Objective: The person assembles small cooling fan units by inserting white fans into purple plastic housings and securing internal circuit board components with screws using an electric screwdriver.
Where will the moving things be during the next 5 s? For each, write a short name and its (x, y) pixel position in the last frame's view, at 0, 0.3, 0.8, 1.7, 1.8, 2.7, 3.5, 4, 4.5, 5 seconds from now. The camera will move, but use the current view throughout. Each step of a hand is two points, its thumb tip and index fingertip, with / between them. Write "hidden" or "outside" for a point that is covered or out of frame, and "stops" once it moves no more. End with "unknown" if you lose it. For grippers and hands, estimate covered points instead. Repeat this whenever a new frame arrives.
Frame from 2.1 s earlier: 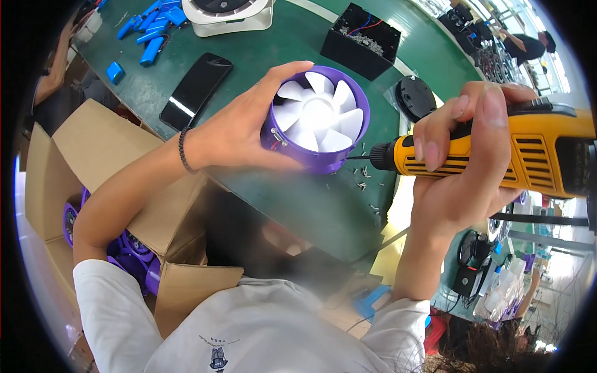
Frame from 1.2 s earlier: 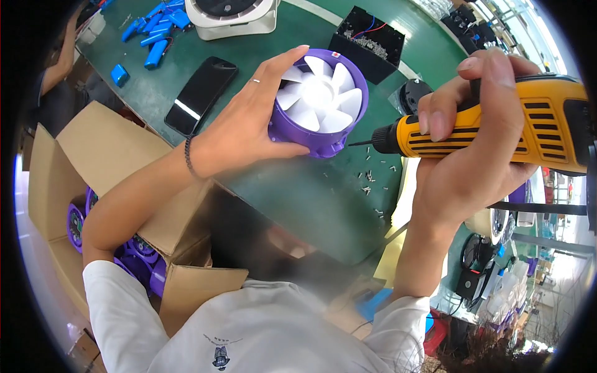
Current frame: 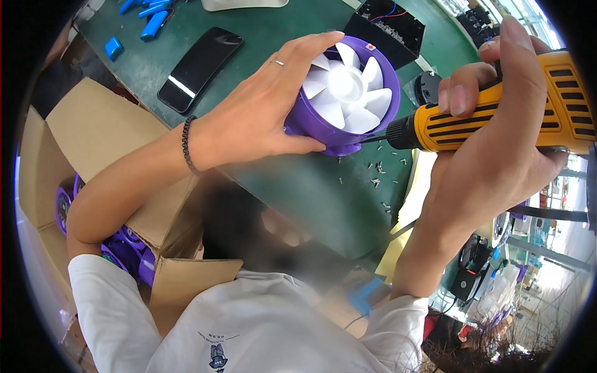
yellow electric screwdriver: (499, 110) (517, 121) (544, 151) (543, 141) (542, 140) (539, 139) (536, 139) (544, 117) (545, 122) (530, 133)
left hand: (317, 138)/(344, 38) (316, 140)/(342, 37) (329, 141)/(331, 31) (321, 144)/(327, 32) (321, 144)/(327, 32) (321, 143)/(326, 31) (320, 143)/(326, 32) (320, 140)/(331, 32) (325, 141)/(330, 33) (342, 143)/(327, 36)
right hand: (496, 17)/(501, 35) (512, 45)/(519, 57) (552, 79)/(554, 87) (523, 69)/(528, 64) (520, 67)/(527, 63) (525, 68)/(533, 66) (521, 65)/(531, 66) (465, 53)/(506, 27) (468, 56)/(511, 34) (417, 102)/(482, 54)

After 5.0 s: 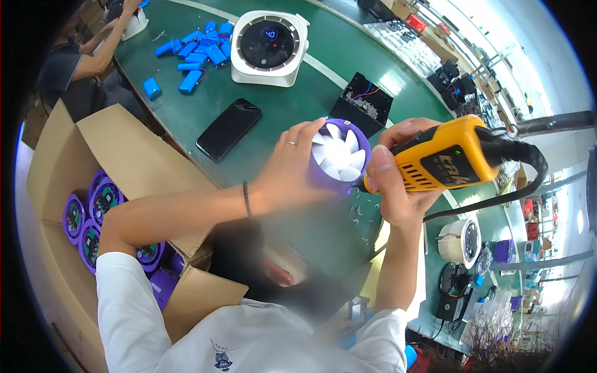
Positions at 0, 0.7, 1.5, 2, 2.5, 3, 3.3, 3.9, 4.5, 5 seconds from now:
yellow electric screwdriver: (434, 160) (446, 159) (446, 156) (465, 172) (440, 167) (436, 169) (432, 169) (426, 152) (435, 168) (451, 181)
left hand: (331, 193)/(322, 118) (329, 193)/(321, 116) (326, 194)/(320, 118) (301, 185)/(317, 130) (311, 189)/(319, 126) (320, 194)/(324, 122) (321, 194)/(325, 122) (320, 194)/(324, 123) (323, 195)/(327, 122) (327, 194)/(327, 119)
right hand: (366, 159)/(400, 127) (404, 143)/(431, 127) (406, 133)/(428, 125) (441, 139)/(462, 134) (408, 147)/(429, 122) (400, 147)/(420, 119) (400, 147)/(421, 119) (386, 120)/(415, 110) (399, 125)/(432, 117) (437, 136)/(463, 128)

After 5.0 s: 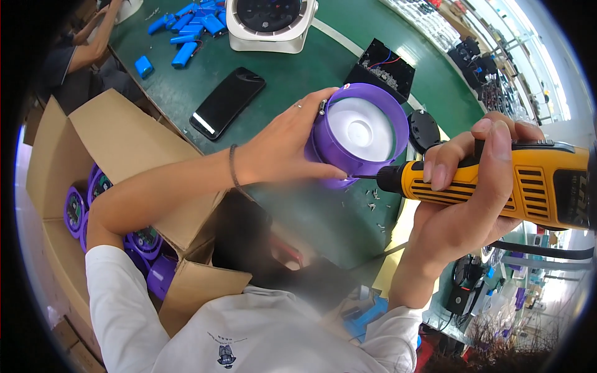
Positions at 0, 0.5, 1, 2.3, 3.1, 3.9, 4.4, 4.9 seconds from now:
yellow electric screwdriver: (499, 182) (520, 207) (542, 230) (540, 217) (535, 211) (536, 215) (529, 119) (488, 45)
purple fan unit with white blades: (357, 134) (344, 129) (346, 134) (343, 134) (285, 123) (293, 124) (315, 152) (322, 161)
left hand: (340, 175)/(342, 89) (336, 158)/(317, 90) (332, 174)/(325, 93) (336, 168)/(331, 95) (268, 165)/(314, 187) (259, 98)/(265, 96) (318, 109)/(318, 109) (327, 112)/(329, 114)
right hand: (491, 123)/(513, 116) (552, 191)/(554, 173) (574, 234)/(566, 214) (569, 207)/(565, 197) (558, 192)/(558, 182) (560, 193)/(561, 181) (520, 59)/(508, 58) outside/(471, 2)

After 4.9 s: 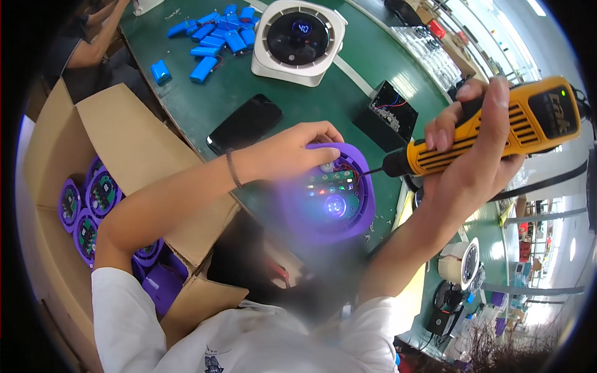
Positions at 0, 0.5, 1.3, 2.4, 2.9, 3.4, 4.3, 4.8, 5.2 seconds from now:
yellow electric screwdriver: (490, 131) (483, 123) (476, 119) (508, 153) (491, 175) (478, 180) (474, 169) (477, 172) (523, 210)
right hand: (494, 81)/(486, 86) (486, 71)/(479, 83) (465, 68)/(471, 85) (514, 105)/(517, 117) (534, 163)/(518, 120) (494, 161)/(482, 110) (477, 133)/(470, 103) (483, 131)/(477, 110) (546, 179)/(550, 179)

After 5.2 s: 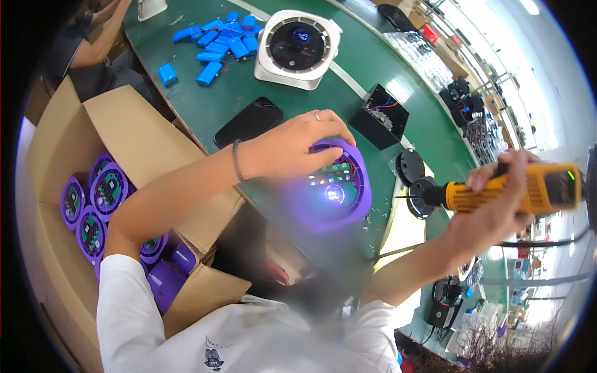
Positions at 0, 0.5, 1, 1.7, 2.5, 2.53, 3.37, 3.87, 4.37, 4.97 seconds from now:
yellow electric screwdriver: (508, 191) (465, 206) (452, 261) (452, 261) (452, 261) (452, 261) (452, 261) (452, 261) (433, 245) (447, 243)
purple fan unit with white blades: (326, 185) (325, 177) (327, 177) (325, 174) (327, 186) (327, 183) (322, 165) (421, 98) (444, 142) (444, 142)
blue battery pack: hidden hidden hidden hidden (265, 102) (253, 89) hidden hidden hidden hidden
left hand: (340, 155)/(346, 144) (320, 194)/(335, 151) (330, 195)/(347, 148) (329, 195)/(354, 182) (339, 191)/(352, 177) (341, 195)/(354, 179) (303, 144)/(305, 142) (425, 111)/(416, 103) (386, 153)/(399, 136) (126, 211)/(109, 166)
right hand: (517, 149)/(525, 152) (437, 214)/(482, 231) (340, 199)/(347, 200) (361, 210)/(347, 210) (289, 36)/(283, 50) (279, 36)/(275, 47) (423, 214)/(423, 211) (405, 215)/(408, 219) (437, 255)/(464, 240) (454, 265)/(466, 226)

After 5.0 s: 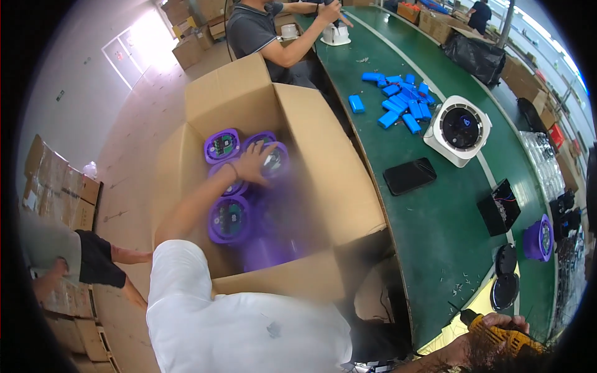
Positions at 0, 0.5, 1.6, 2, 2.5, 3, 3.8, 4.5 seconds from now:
yellow electric screwdriver: (504, 338) (523, 336) (535, 276) (532, 267) (530, 278) (531, 278) (523, 282) (524, 285)
purple fan unit with white blades: (272, 162) (258, 131) (449, 235) (450, 237) stops
left hand: (270, 183)/(274, 142) (224, 116)/(258, 120) (436, 257)/(478, 212) (435, 259)/(478, 211) (436, 257)/(478, 217) (432, 255)/(478, 214) stops
right hand: (505, 342)/(526, 319) (534, 325)/(543, 313) (554, 263)/(548, 255) (542, 243)/(530, 229) (554, 248)/(538, 223) (558, 248)/(531, 230) (541, 231)/(527, 218) (540, 222)/(531, 210)

